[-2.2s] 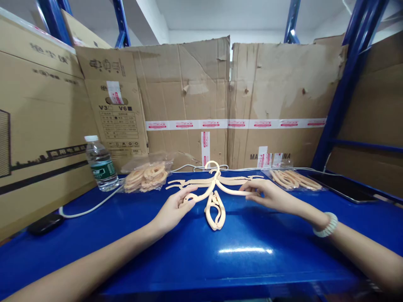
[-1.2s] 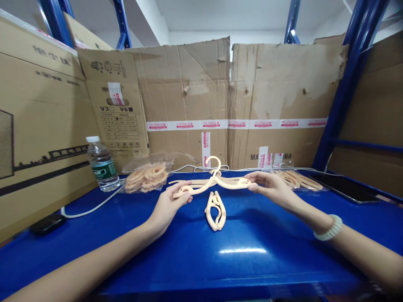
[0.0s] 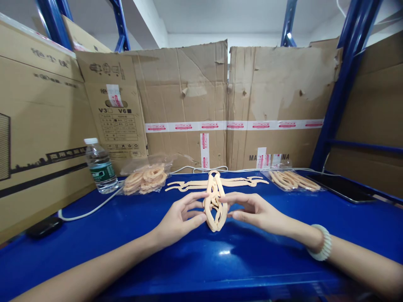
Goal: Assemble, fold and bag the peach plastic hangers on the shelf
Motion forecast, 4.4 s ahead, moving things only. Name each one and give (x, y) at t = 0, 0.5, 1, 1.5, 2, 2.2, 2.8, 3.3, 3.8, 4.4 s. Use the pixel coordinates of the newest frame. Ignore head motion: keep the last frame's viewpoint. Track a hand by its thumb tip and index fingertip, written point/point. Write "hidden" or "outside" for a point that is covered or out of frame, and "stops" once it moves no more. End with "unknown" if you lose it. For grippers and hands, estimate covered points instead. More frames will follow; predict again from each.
peach folding hanger: hidden hidden (215, 212) (211, 208) (209, 207) stops
peach folding hanger: (215, 206) (217, 210) (234, 208) (229, 208) stops
left hand: (207, 217)/(210, 196) (209, 230)/(215, 197) (208, 254)/(222, 225) (207, 249)/(218, 219) (207, 242)/(215, 216) (206, 233)/(215, 215) (204, 221)/(211, 210) (204, 233)/(216, 216) (205, 234)/(215, 217) (194, 198)/(198, 195)
right hand: (232, 216)/(219, 200) (235, 220)/(220, 206) (240, 219)/(230, 204) (233, 221)/(224, 204) (232, 223)/(225, 203) (232, 224)/(225, 202) (233, 223)/(225, 201) (235, 223)/(225, 203) (234, 222)/(225, 204) (248, 194)/(245, 187)

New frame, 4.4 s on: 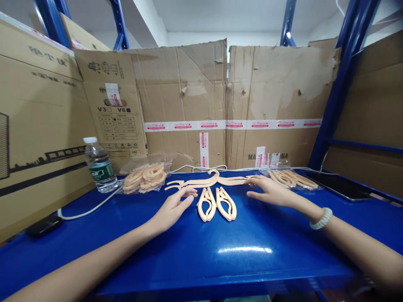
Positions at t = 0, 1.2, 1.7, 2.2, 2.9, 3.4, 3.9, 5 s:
peach folding hanger: (216, 179) (216, 179) (219, 180) (223, 174) (216, 180) (214, 180) (216, 182) (213, 178)
left hand: (194, 196)/(198, 194) (194, 199)/(195, 196) (194, 200)/(196, 196) (192, 196)/(193, 193) (194, 198)/(186, 178) (193, 196)/(195, 190) (193, 197)/(195, 188) (188, 188)/(187, 181)
right hand: (247, 193)/(244, 186) (250, 189)/(240, 181) (247, 187)/(242, 187) (250, 184)/(250, 184) (250, 191)/(248, 190) (249, 194)/(243, 192) (256, 185)/(248, 186) (248, 180)/(243, 176)

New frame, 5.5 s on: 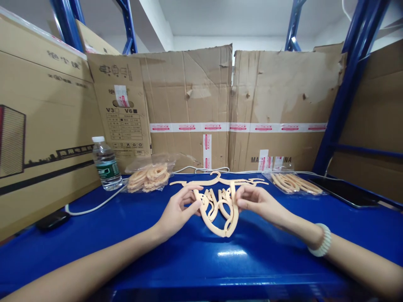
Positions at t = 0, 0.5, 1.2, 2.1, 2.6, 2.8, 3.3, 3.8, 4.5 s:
peach folding hanger: (220, 216) (218, 214) (220, 215) (245, 198) (248, 205) (246, 205) (242, 206) (239, 203) (239, 204)
left hand: (204, 200)/(203, 190) (207, 206)/(202, 200) (214, 229)/(218, 199) (207, 227)/(212, 191) (204, 231)/(218, 201) (208, 241)/(221, 212) (212, 248)/(225, 222) (212, 237)/(222, 214) (199, 202)/(202, 198)
right hand: (237, 203)/(238, 202) (234, 221)/(219, 208) (234, 218)/(222, 210) (247, 195)/(241, 195) (256, 225)/(241, 196) (254, 228)/(235, 201) (247, 228)/(231, 209) (242, 220)/(229, 205) (251, 198)/(250, 203)

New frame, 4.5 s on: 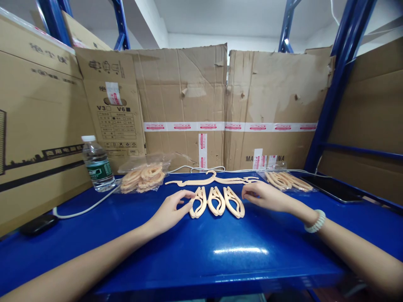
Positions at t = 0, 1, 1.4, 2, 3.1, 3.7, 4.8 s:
peach folding hanger: (213, 179) (213, 179) (213, 179) (213, 179) (213, 179) (216, 180) (221, 171)
left hand: (194, 202)/(197, 197) (191, 201)/(194, 202) (192, 202)/(195, 203) (191, 201)/(194, 202) (190, 202)/(194, 203) (191, 202)/(195, 202) (187, 193)/(179, 177)
right hand: (246, 196)/(245, 201) (250, 194)/(255, 200) (250, 194)/(257, 199) (251, 190)/(253, 197) (247, 183)/(247, 188) (244, 188)/(236, 184) (249, 184)/(246, 184)

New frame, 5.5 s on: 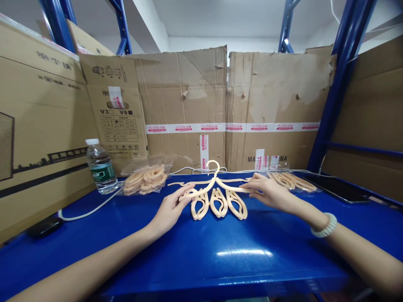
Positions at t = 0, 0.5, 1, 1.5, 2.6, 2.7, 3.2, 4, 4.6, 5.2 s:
peach folding hanger: (215, 180) (216, 182) (216, 180) (219, 185) (216, 209) (218, 209) (220, 210) (253, 192) (254, 203) (247, 200)
left hand: (191, 195)/(195, 184) (189, 195)/(195, 186) (190, 195)/(194, 187) (193, 196)/(195, 189) (205, 207)/(203, 200) (206, 212)/(209, 201) (210, 222)/(213, 199) (205, 224)/(213, 199) (209, 245)/(220, 215) (208, 240)/(216, 214)
right hand: (250, 192)/(241, 191) (257, 184)/(247, 183) (249, 181)/(252, 158) (250, 179)/(245, 174) (234, 219)/(220, 206) (234, 219)/(220, 206) (235, 221)/(222, 210) (251, 188)/(252, 193) (263, 220)/(246, 200) (248, 214)/(237, 196)

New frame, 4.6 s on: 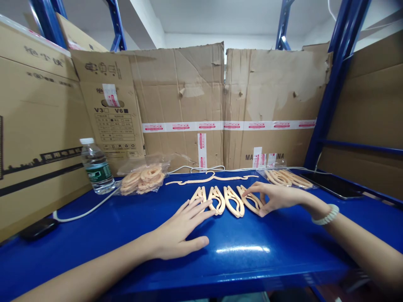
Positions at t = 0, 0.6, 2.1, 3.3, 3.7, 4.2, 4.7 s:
peach folding hanger: (251, 200) (244, 197) stops
peach folding hanger: (213, 177) (213, 177) (213, 177) (219, 178) (221, 175) (227, 159) (208, 181)
left hand: (207, 243)/(218, 213) (205, 238)/(214, 213) (174, 208)/(188, 193) (175, 207)/(189, 196) (175, 207)/(189, 197) (185, 198)/(185, 185) (190, 198)/(191, 184)
right hand: (260, 218)/(244, 198) (246, 211)/(234, 194) (248, 181)/(246, 184) (244, 183)/(240, 179) (247, 181)/(246, 183) (256, 172)/(253, 170) (242, 190)/(237, 189)

